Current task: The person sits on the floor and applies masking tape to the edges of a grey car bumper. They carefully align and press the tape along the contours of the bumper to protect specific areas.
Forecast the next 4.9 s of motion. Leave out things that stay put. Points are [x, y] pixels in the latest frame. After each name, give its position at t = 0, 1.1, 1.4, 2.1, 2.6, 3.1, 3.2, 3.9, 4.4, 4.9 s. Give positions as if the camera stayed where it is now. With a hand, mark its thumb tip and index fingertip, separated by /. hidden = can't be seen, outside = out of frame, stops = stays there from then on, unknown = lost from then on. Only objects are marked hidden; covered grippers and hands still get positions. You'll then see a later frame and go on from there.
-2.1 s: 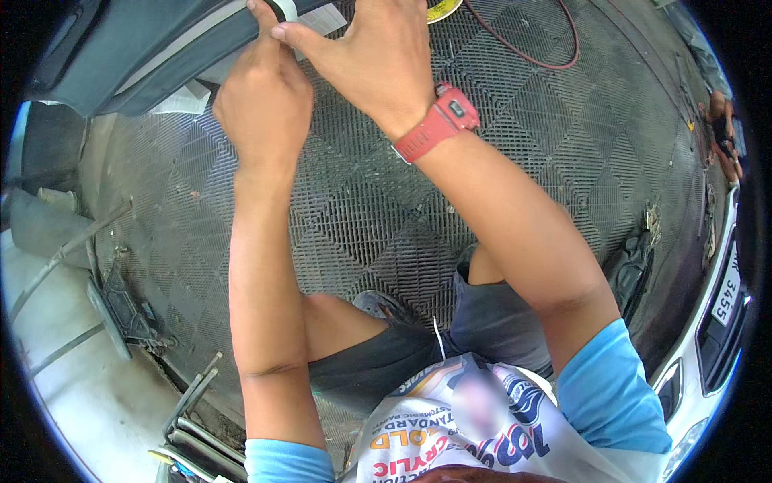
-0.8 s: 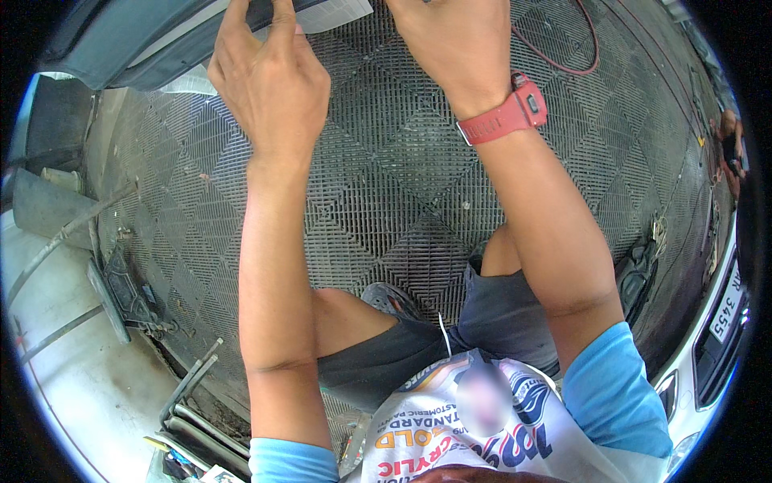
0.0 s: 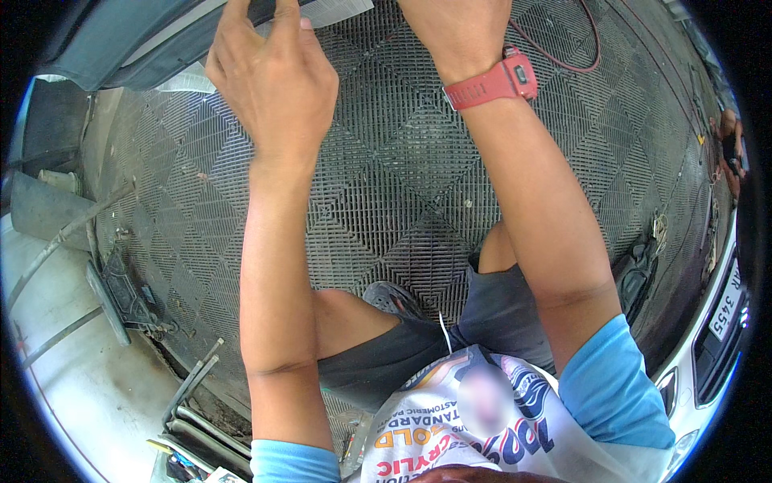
left hand: [293, 26]/outside [362, 4]/outside outside outside unknown

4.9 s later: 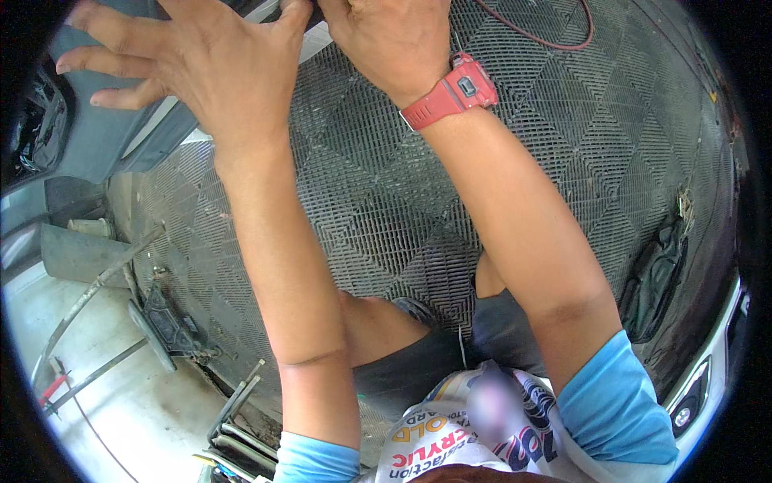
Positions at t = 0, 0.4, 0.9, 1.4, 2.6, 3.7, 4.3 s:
masking tape roll with yellow core: hidden [443, 6] [361, 0] [353, 2] [483, 11] [359, 77] [343, 114]
right hand: outside outside outside outside outside [368, 99]/[370, 42] [325, 98]/[328, 102]

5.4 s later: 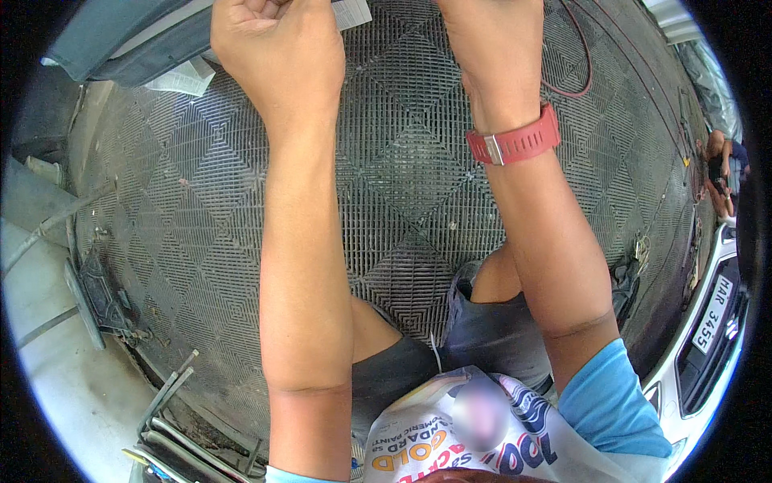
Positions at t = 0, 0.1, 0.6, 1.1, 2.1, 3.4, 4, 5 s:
masking tape roll with yellow core: hidden hidden hidden hidden hidden [531, 26] hidden [399, 21]
left hand: outside outside outside outside outside [389, 20]/outside [393, 27]/outside [300, 36]/outside
right hand: outside outside outside outside outside outside outside [349, 25]/outside

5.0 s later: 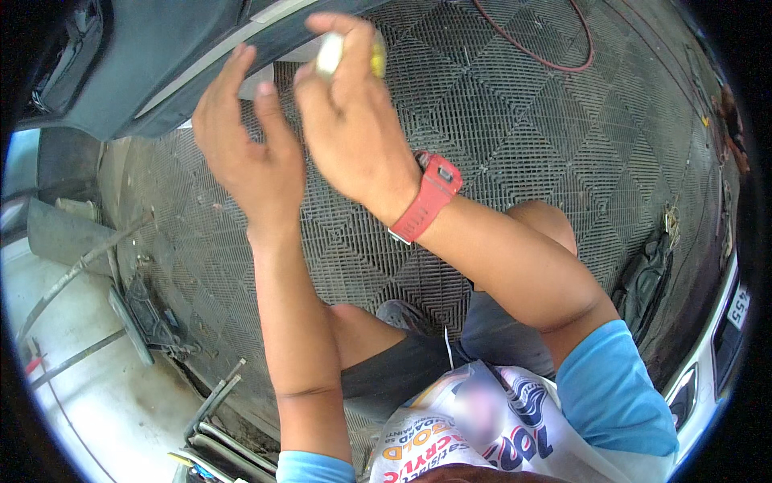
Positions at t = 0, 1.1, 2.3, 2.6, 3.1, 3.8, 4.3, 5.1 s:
masking tape roll with yellow core: [346, 54] [479, 12] [477, 18] [494, 11] hidden hidden hidden hidden
left hand: [272, 86]/[253, 52] [290, 25]/[317, 16] outside outside outside outside outside outside
right hand: [303, 72]/[330, 27] [387, 19]/outside outside outside outside outside stops

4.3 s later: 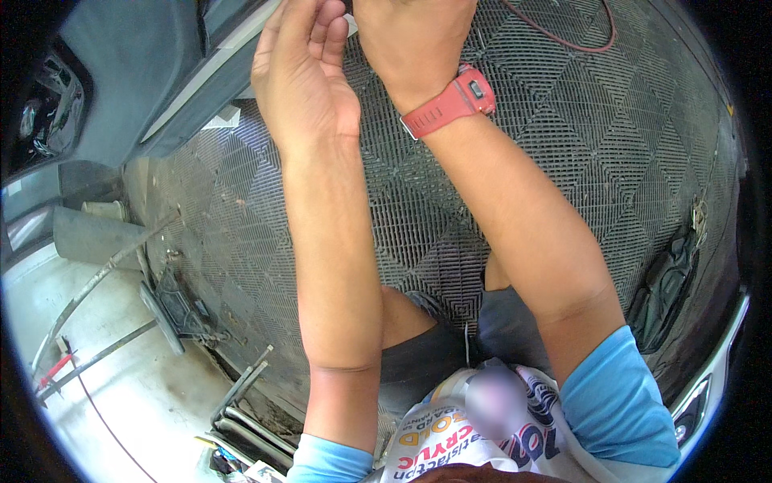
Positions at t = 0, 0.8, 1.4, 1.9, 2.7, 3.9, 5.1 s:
left hand: outside outside outside outside outside outside/[301, 2] outside/[304, 8]

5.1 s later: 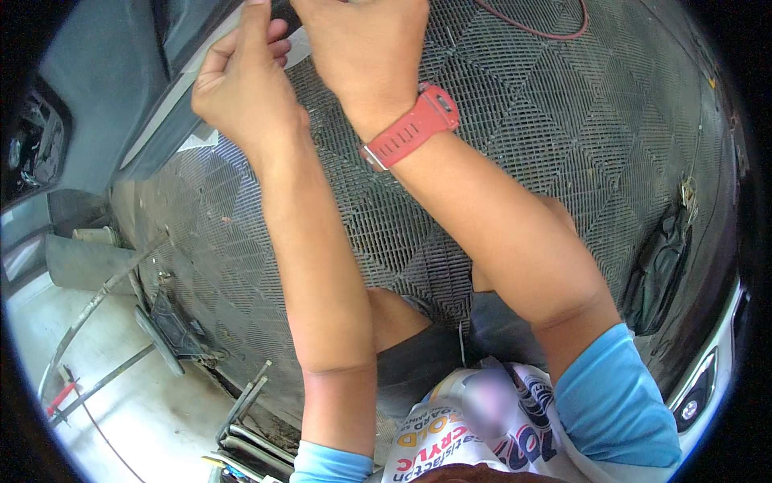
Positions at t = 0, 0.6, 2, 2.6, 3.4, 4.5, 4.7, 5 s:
masking tape roll with yellow core: hidden outside hidden outside outside outside [380, 2] [319, 37]
left hand: [259, 1]/[262, 23] [249, 17]/[253, 29] [300, 38]/[258, 10] [286, 41]/[257, 11] [281, 56]/[249, 16] [273, 68]/[250, 19] [268, 71]/[249, 21] [252, 61]/[240, 38]
right hand: outside outside outside outside [285, 14]/outside outside [289, 5]/outside [287, 49]/[313, 15]

